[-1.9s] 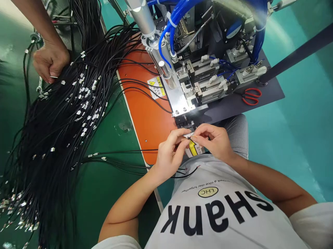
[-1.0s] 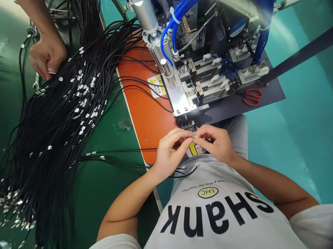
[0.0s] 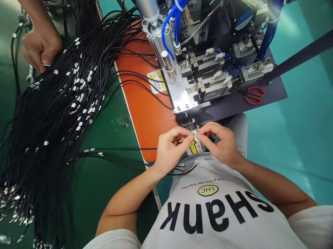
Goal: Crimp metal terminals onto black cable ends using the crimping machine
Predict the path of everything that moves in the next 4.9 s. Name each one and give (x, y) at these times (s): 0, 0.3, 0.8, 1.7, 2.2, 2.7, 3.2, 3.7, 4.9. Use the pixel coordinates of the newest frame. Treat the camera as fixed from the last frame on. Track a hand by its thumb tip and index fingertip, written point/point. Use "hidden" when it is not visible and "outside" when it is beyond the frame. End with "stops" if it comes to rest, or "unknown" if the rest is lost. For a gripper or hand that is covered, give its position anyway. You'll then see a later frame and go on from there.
black cable with white label: (139, 149) (139, 149) (139, 149) (138, 149) (139, 149) (138, 148) (139, 144) (138, 131) (140, 128)
left hand: (195, 138)/(193, 138) (195, 136)/(193, 138) (195, 136)/(193, 138) (195, 136)/(193, 138) (194, 136)/(193, 138) (194, 137)/(193, 138) (186, 140)/(189, 136) (177, 127)/(184, 121) (177, 126)/(185, 121)
right hand: (199, 135)/(199, 138) (199, 135)/(196, 132) (197, 137)/(195, 135) (197, 136)/(195, 134) (198, 136)/(196, 134) (197, 135)/(197, 136) (203, 129)/(204, 133) (194, 116)/(195, 119) (194, 116)/(195, 118)

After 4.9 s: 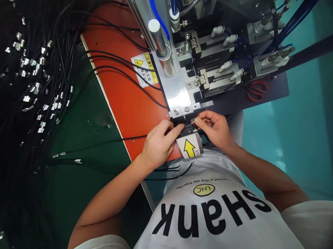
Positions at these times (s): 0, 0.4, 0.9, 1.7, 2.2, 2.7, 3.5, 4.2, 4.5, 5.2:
black cable with white label: (125, 139) (125, 139) (126, 138) (125, 139) (125, 139) (125, 139) (125, 137) (122, 131) (107, 113) (110, 68)
black cable with white label: (119, 170) (119, 170) (119, 170) (119, 170) (119, 170) (119, 170) (119, 170) (119, 170) (119, 170) (108, 180)
left hand: (175, 133)/(184, 126) (176, 133)/(186, 126) (176, 134)/(187, 126) (174, 134)/(183, 129) (173, 134)/(184, 130) (174, 133)/(182, 131) (174, 135)/(179, 129) (167, 150)/(164, 131) (145, 136)/(144, 115) (126, 186)/(126, 188)
right hand: (194, 120)/(196, 122) (195, 120)/(196, 123) (194, 121)/(196, 123) (194, 119)/(197, 122) (198, 128)/(199, 126) (198, 123)/(198, 124) (192, 118)/(198, 125) (211, 121)/(203, 126) (216, 134)/(210, 133) (229, 145)/(222, 143)

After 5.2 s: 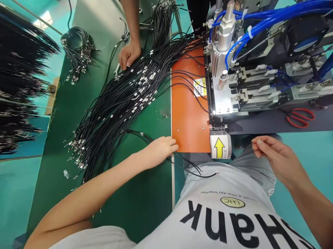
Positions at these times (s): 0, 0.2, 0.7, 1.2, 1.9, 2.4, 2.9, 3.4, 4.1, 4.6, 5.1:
black cable with white label: (159, 147) (160, 145) (172, 141) (176, 138) (179, 139) stops
left hand: (173, 150)/(172, 151) (168, 150)/(168, 153) (213, 142)/(217, 140) (220, 140)/(222, 135) (225, 136)/(227, 135) (230, 136)/(231, 134) (230, 132)/(226, 135) (230, 133)/(226, 134) (228, 132)/(225, 135) (230, 135)/(228, 136) (230, 135)/(228, 136)
right hand: (258, 141)/(252, 142) (253, 140)/(248, 142) (244, 141)/(241, 141) (226, 136)/(224, 138) (230, 137)/(231, 136) (229, 136)/(232, 138) (229, 136)/(231, 138) (231, 136)/(231, 138) (231, 134)/(231, 136) (232, 135)/(232, 136) (234, 135)/(235, 136)

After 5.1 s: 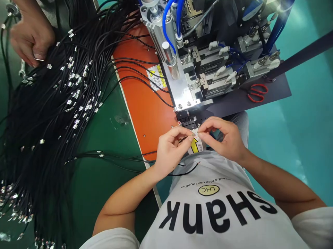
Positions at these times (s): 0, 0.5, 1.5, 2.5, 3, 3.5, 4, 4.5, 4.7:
black cable with white label: (143, 154) (145, 157) (144, 156) (146, 155) (145, 156) (147, 152) (146, 149) (143, 133) (143, 132)
left hand: (195, 137)/(194, 138) (196, 143)/(195, 142) (194, 137)/(190, 137) (193, 134)/(190, 137) (193, 136)/(191, 136) (197, 143)/(198, 138) (191, 136)/(191, 130) (178, 127)/(187, 121) (178, 127)/(188, 120)
right hand: (200, 135)/(200, 137) (198, 137)/(200, 140) (196, 136)/(197, 137) (196, 135)/(197, 136) (196, 133)/(196, 136) (198, 137)/(202, 141) (200, 130)/(202, 133) (195, 114)/(198, 118) (195, 114)/(198, 117)

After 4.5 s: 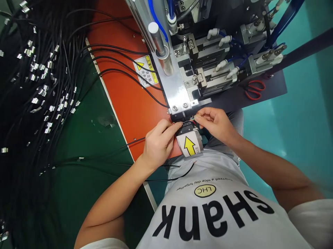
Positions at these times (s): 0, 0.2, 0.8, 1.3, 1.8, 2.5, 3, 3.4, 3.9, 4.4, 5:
right hand: (193, 117)/(196, 121) (193, 117)/(196, 120) (193, 116)/(196, 119) (193, 116)/(196, 119) (193, 117)/(196, 119) (194, 116)/(196, 119) (193, 117)/(195, 119) (192, 115)/(194, 117) (195, 114)/(197, 119) (200, 120)/(198, 123) (203, 120)/(197, 115)

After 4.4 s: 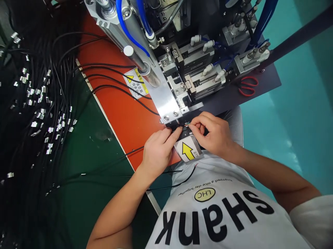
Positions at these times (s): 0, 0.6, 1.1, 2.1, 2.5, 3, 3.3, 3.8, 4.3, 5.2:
black cable with white label: (130, 152) (130, 153) (130, 159) (99, 92) stops
black cable with white label: (121, 176) (121, 176) (121, 176) (107, 178) (115, 169) (83, 209) (120, 164) (128, 161) (134, 170) (131, 162)
left hand: (171, 139)/(181, 129) (170, 139)/(178, 129) (166, 152)/(166, 139) (79, 160)/(77, 150) (69, 150)/(63, 138) (97, 209)/(106, 203) (162, 163)/(161, 164) (178, 167)/(182, 160) (186, 167)/(192, 157) (187, 161)/(188, 157)
right hand: (193, 126)/(192, 129) (196, 125)/(190, 122) (186, 123)/(190, 127) (214, 133)/(211, 134) (214, 135)/(211, 137) (215, 143)/(212, 146) (202, 156)/(201, 155) (187, 167)/(186, 167) (193, 162)/(189, 164) (192, 161)/(192, 155)

